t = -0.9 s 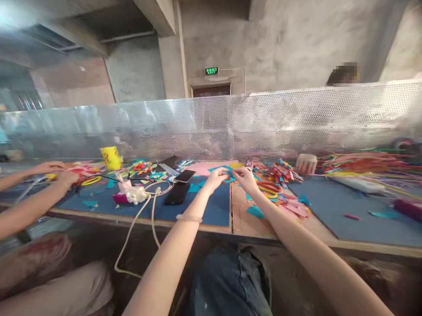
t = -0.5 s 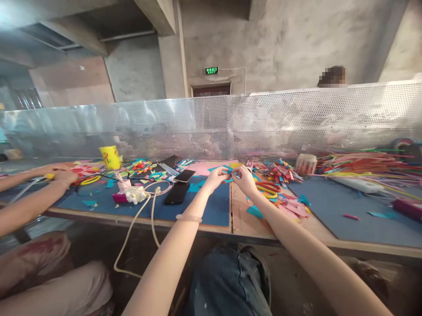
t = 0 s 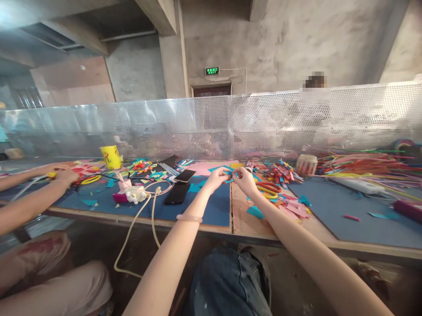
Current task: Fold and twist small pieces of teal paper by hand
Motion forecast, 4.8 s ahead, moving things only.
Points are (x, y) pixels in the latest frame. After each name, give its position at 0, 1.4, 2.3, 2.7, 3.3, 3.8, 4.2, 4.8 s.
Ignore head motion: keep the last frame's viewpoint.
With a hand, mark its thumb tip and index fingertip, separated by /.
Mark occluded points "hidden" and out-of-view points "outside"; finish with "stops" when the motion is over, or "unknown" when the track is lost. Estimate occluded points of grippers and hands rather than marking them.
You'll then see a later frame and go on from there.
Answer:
left hand: (231, 176)/(231, 173) (230, 177)/(230, 177) (232, 175)/(231, 183) (232, 177)/(231, 182) stops
right hand: (234, 174)/(234, 174) (232, 173)/(237, 180) (231, 181)/(232, 181) (231, 184)/(232, 182) (235, 174)/(234, 180) (234, 177)/(236, 183) (232, 178)/(232, 183) (233, 178)/(232, 182)

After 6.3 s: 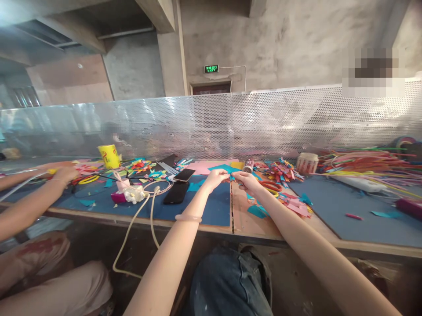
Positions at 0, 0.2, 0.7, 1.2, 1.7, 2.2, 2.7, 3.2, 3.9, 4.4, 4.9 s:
small folded teal paper piece: (231, 176) (232, 176) (233, 176) (232, 176) (231, 176) (212, 175) (212, 179) hidden hidden hidden hidden
left hand: (231, 175)/(230, 177) (231, 175)/(231, 177) (233, 176)/(231, 177) (233, 178)/(231, 178) (231, 176)/(231, 178) (213, 173)/(214, 175) (213, 185)/(210, 182) (215, 181)/(215, 177) (224, 168)/(223, 170) (228, 176)/(226, 175) (228, 175)/(225, 174)
right hand: (234, 174)/(233, 176) (234, 174)/(233, 176) (236, 173)/(236, 176) (234, 173)/(235, 177) (232, 175)/(232, 178) (233, 175)/(235, 179) (227, 185)/(228, 187) (229, 182)/(227, 184) (232, 172)/(231, 176) (234, 171)/(231, 175) (231, 177)/(232, 177)

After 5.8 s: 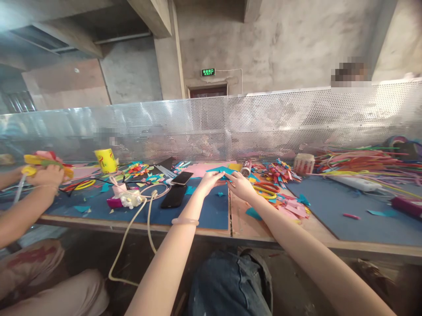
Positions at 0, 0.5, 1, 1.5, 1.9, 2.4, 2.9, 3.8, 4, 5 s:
small teal paper piece: (225, 176) (226, 178) (226, 179) (226, 179) (226, 179) (227, 179) (226, 180) (231, 186) stops
left hand: (224, 173)/(225, 176) (228, 177)/(228, 177) (228, 179)/(228, 176) (229, 179)/(227, 176) (228, 180)/(227, 176) (228, 179)/(227, 176) (227, 179)/(225, 174) (230, 185)/(223, 169) stops
right hand: (228, 181)/(223, 173) (228, 177)/(226, 180) (227, 179)/(227, 181) (227, 179)/(227, 180) (227, 179)/(228, 181) (229, 177)/(229, 181) stops

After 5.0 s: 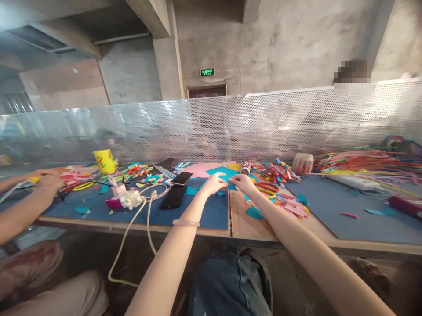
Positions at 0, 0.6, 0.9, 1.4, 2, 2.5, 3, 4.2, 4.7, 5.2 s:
small teal paper piece: (230, 185) (226, 178) (226, 177) (225, 179) (224, 183) stops
left hand: (230, 185)/(227, 175) (225, 175)/(222, 167) (229, 171)/(227, 160) unknown
right hand: (228, 179)/(231, 184) (227, 171)/(229, 163) (192, 225)/(171, 214) unknown

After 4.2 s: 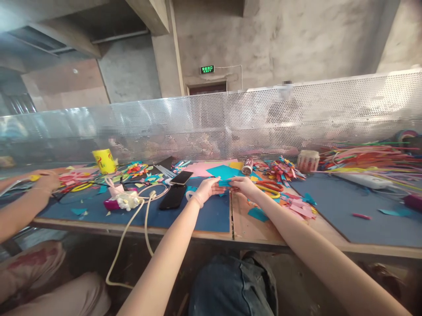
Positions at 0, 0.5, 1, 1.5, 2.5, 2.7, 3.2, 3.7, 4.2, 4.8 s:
left hand: (220, 177)/(222, 181) (224, 185)/(223, 181) (224, 182)/(223, 182) (226, 182)/(223, 184) (225, 184)/(222, 181) (225, 185)/(223, 182) (226, 186)/(223, 183) (224, 181)/(223, 182) (225, 186)/(222, 183) (225, 185)/(222, 183)

